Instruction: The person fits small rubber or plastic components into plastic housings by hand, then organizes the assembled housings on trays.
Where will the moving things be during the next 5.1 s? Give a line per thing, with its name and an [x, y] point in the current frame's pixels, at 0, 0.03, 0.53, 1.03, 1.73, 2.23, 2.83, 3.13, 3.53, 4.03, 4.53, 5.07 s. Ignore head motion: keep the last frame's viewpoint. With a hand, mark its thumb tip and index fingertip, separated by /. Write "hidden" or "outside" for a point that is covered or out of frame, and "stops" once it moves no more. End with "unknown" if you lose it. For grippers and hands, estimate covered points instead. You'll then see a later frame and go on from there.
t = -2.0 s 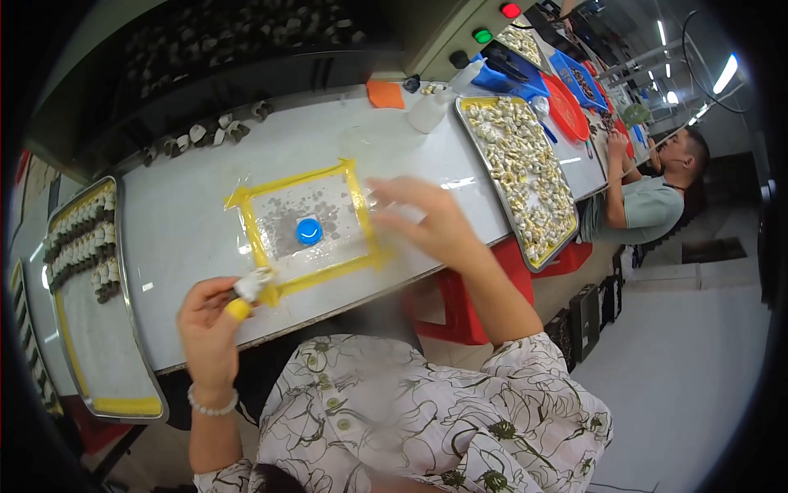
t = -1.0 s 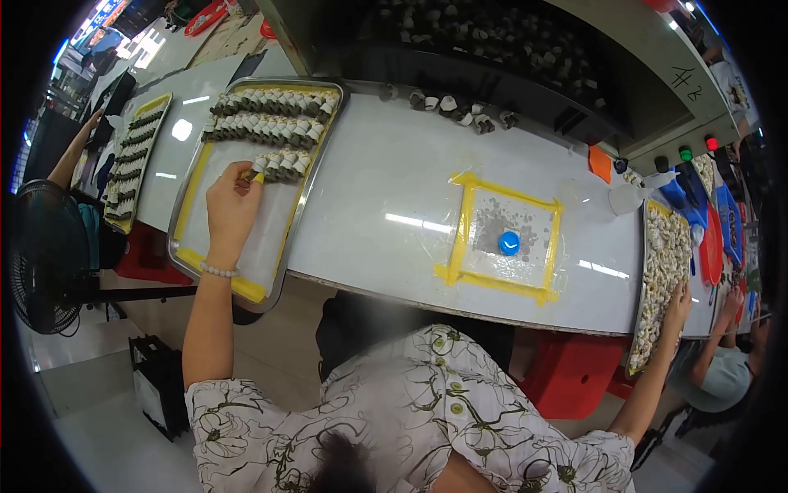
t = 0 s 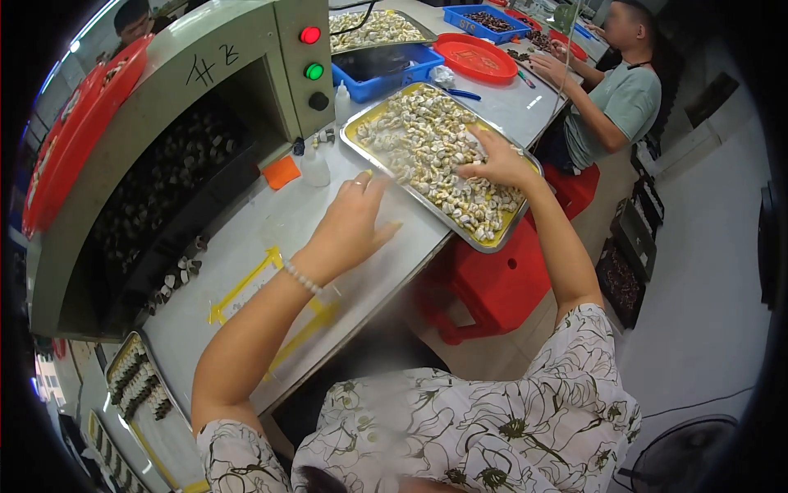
handful of white and gold pieces: hidden hidden [438, 161] [435, 159] [448, 147] [379, 173] [341, 224] stops
small white and gold piece: hidden hidden hidden hidden hidden hidden hidden [425, 164] [405, 166] [296, 243] hidden hidden
left hand: [389, 227]/[383, 186] [397, 217]/[391, 177] [435, 181]/[420, 147] [438, 175]/[422, 145] [452, 157]/[436, 131] [396, 187]/[373, 156] [361, 277]/[336, 219] outside/[219, 485] outside [170, 315]/[152, 310] [173, 296]/[162, 295] [179, 283]/[166, 275]
right hand: [462, 172]/[468, 128] [462, 176]/[469, 131] [443, 167]/[456, 135] [428, 141]/[441, 132] [440, 125]/[433, 126] [377, 140]/[369, 147] [353, 201]/[348, 187] [419, 170]/[413, 154] [407, 170]/[401, 159] [302, 246]/[288, 241] [209, 271]/[205, 270] [198, 284]/[196, 278]

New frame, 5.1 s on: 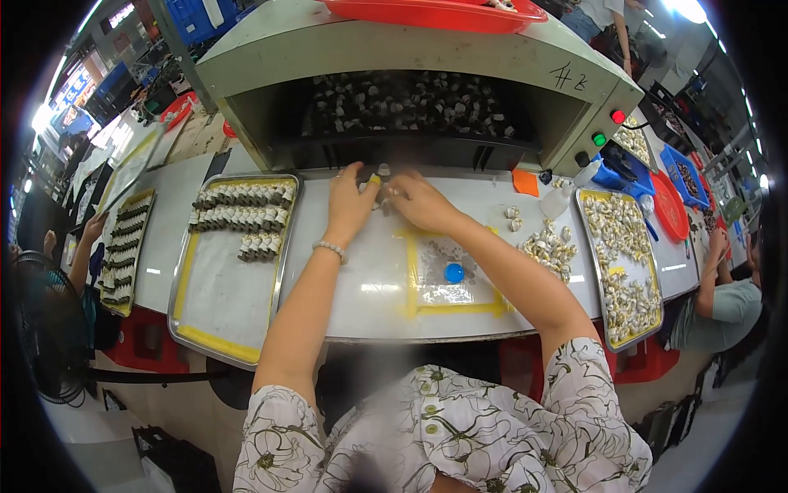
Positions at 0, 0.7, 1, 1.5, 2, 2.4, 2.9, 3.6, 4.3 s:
bunch of white and olive housings: [379, 187] [375, 213] [362, 226] stops
white and olive housing: hidden hidden hidden [370, 249] [380, 280] [400, 281] [428, 286] [432, 287] [436, 294]
small white and gold piece: hidden hidden [437, 209] [500, 274] [487, 285] [488, 285] [462, 271] [453, 264] [446, 288]
left hand: [374, 182]/[363, 166] [368, 202]/[367, 196] [349, 240]/[344, 221] [364, 262]/[372, 241] [375, 292]/[376, 268] [400, 292]/[398, 271] [420, 294]/[423, 278] [423, 295]/[425, 280] [425, 300]/[431, 287]
right hand: [393, 198]/[391, 192] [377, 227]/[374, 220] [435, 223]/[427, 207] [500, 284]/[495, 269] [495, 302]/[496, 293] [496, 301]/[494, 287] [470, 285]/[467, 269] [466, 280]/[462, 265] [452, 302]/[446, 282]

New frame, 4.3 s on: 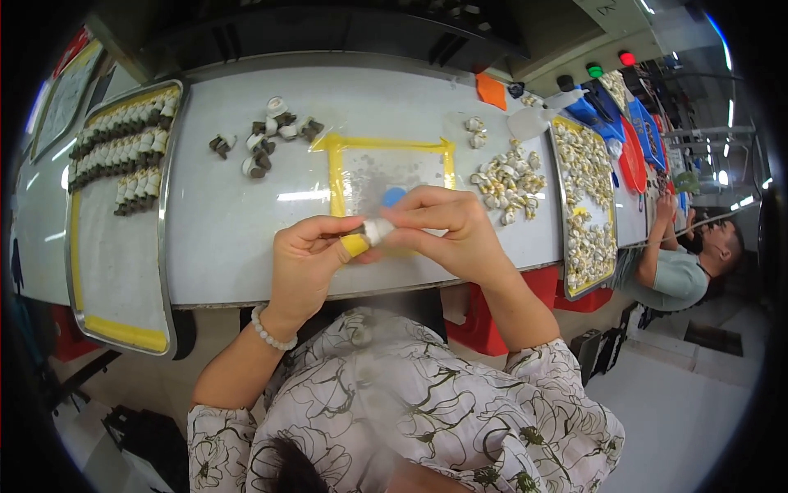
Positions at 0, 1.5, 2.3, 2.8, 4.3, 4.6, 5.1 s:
white and olive housing: [371, 230] [110, 209] [110, 209] [110, 209] [110, 209] [110, 209] hidden
small white and gold piece: [387, 227] [111, 192] [111, 192] [111, 192] [111, 192] [111, 192] hidden
white and olive housing: [255, 166] [255, 166] [251, 185] [332, 220] [109, 230] [84, 227] [94, 224]
small white and gold piece: hidden [449, 220] [411, 201] [403, 196] [108, 209] [84, 215] [95, 206]
left hand: [354, 239]/[361, 219] [217, 212]/[200, 172] [248, 199]/[248, 168] [326, 232]/[326, 204] [128, 249]/[107, 226] [93, 233]/[84, 216] [124, 225]/[109, 190]
right hand: [394, 243]/[385, 215] [455, 230]/[451, 208] [422, 209]/[412, 189] [414, 204]/[405, 186] [484, 187]/[484, 167] [476, 187]/[474, 168] [469, 194]/[470, 177]

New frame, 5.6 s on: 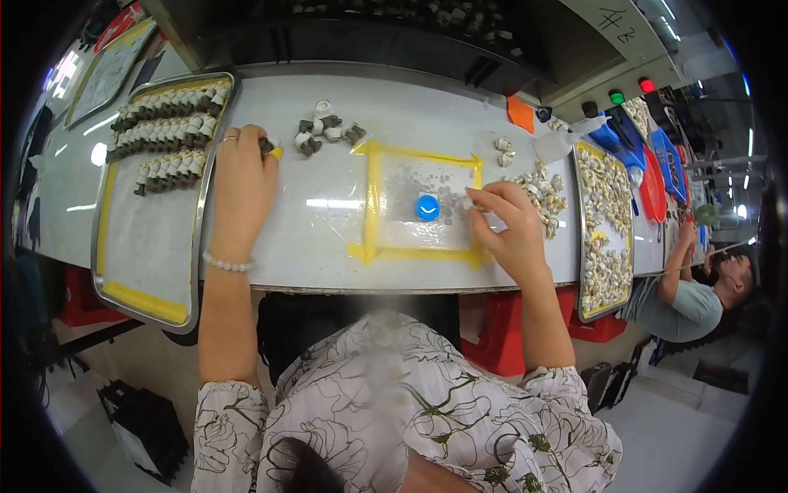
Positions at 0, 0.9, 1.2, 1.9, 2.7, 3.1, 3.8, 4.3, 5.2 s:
white and olive housing: [266, 147] [389, 220] [395, 227] [194, 200] [135, 183] stops
small white and gold piece: [470, 203] [431, 212] [411, 221] [206, 181] [137, 169] stops
white and olive housing: [305, 143] [305, 143] [305, 143] [305, 143] [305, 143] [305, 143] [330, 226] [393, 224] [395, 238]
small white and gold piece: hidden [504, 158] [504, 158] [508, 159] [475, 217] [480, 214] [438, 205] [436, 204] [416, 233]
left hand: [269, 154]/[262, 135] [377, 230]/[382, 206] [379, 234]/[385, 214] [186, 219]/[177, 194] [132, 190]/[128, 170] [298, 170]/[301, 135] [319, 228]/[328, 211] [375, 231]/[384, 212] [381, 245]/[386, 226]
right hand: [478, 210]/[477, 194] [440, 222]/[434, 198] [419, 233]/[410, 209] [513, 174]/[509, 158] [485, 225]/[487, 211] [490, 231]/[486, 211] [442, 212]/[438, 198] [444, 215]/[439, 195] [431, 243]/[423, 223]

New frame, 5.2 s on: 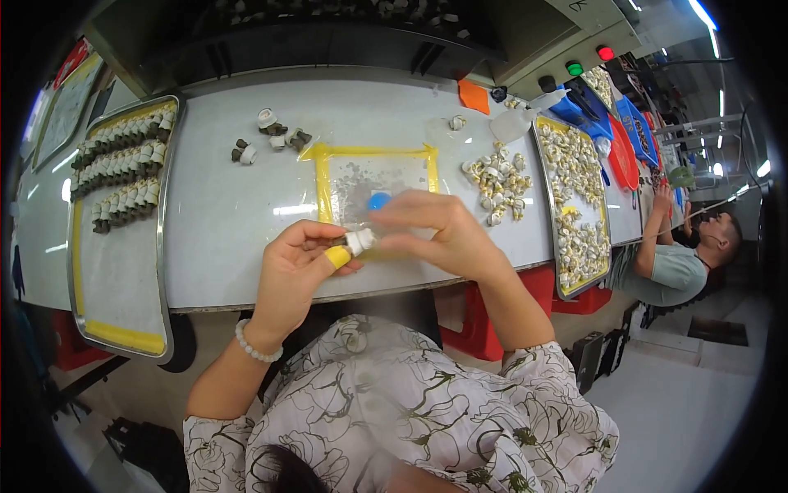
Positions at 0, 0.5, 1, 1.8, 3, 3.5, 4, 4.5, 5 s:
white and olive housing: [350, 243] [80, 231] [93, 226] hidden [93, 215] [93, 215] [93, 215] [93, 215] hidden
small white and gold piece: [367, 237] [82, 216] [93, 212] hidden [92, 200] [92, 200] [92, 200] [92, 200] hidden
white and olive housing: [244, 153] [244, 153] [244, 153] [244, 153] [345, 238] [355, 241] [333, 254] [72, 235] [84, 220]
small white and gold piece: [457, 122] [462, 121] [448, 186] [439, 196] [390, 200] [368, 235] [356, 249] [74, 221] [86, 206]
small white and gold piece: hidden hidden hidden hidden hidden hidden hidden [467, 167] [450, 189]
left hand: [339, 251]/[341, 231] [81, 247]/[73, 230] [98, 238]/[87, 219] [134, 207]/[127, 161] [341, 256]/[340, 226] [343, 253]/[344, 229] [323, 268]/[324, 240] [75, 242]/[68, 229] [88, 221]/[81, 206]
right hand: [389, 242]/[378, 223] [469, 129]/[460, 114] [460, 196]/[451, 174] [450, 206]/[445, 187] [403, 209]/[394, 190] [381, 246]/[367, 223] [406, 234]/[398, 210] [471, 175]/[470, 159] [456, 200]/[456, 177]

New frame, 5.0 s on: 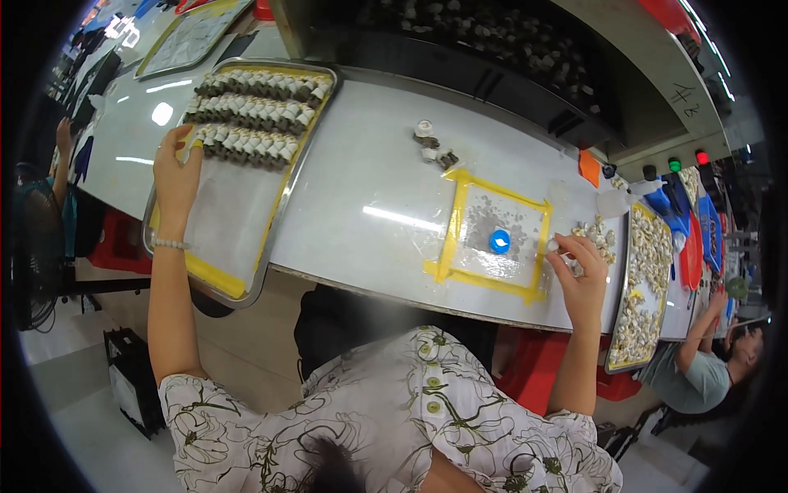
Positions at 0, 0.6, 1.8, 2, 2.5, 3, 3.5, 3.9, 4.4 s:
white and olive housing: [430, 153] [426, 151] [480, 259] [479, 261] [476, 262] [440, 264] [419, 256] [241, 187] [194, 139]
small white and gold piece: [553, 245] [523, 249] [501, 256] [494, 261] [491, 264] [455, 255] [434, 252] [251, 169] [200, 129]
small white and gold piece: hidden hidden hidden hidden hidden [585, 228] [456, 446] hidden hidden
left hand: [197, 147]/[194, 131] [408, 152]/[425, 141] [463, 263]/[470, 244] [463, 264]/[469, 248] [462, 269]/[471, 252] [414, 276]/[422, 282] [387, 271]/[393, 272] [238, 207]/[225, 184] [189, 151]/[184, 139]
right hand: [554, 257]/[561, 237] [526, 262]/[531, 241] [504, 268]/[504, 243] [497, 275]/[497, 249] [497, 281]/[497, 254] [582, 230]/[586, 219] [513, 435]/[480, 439] outside [568, 420]/[550, 433]

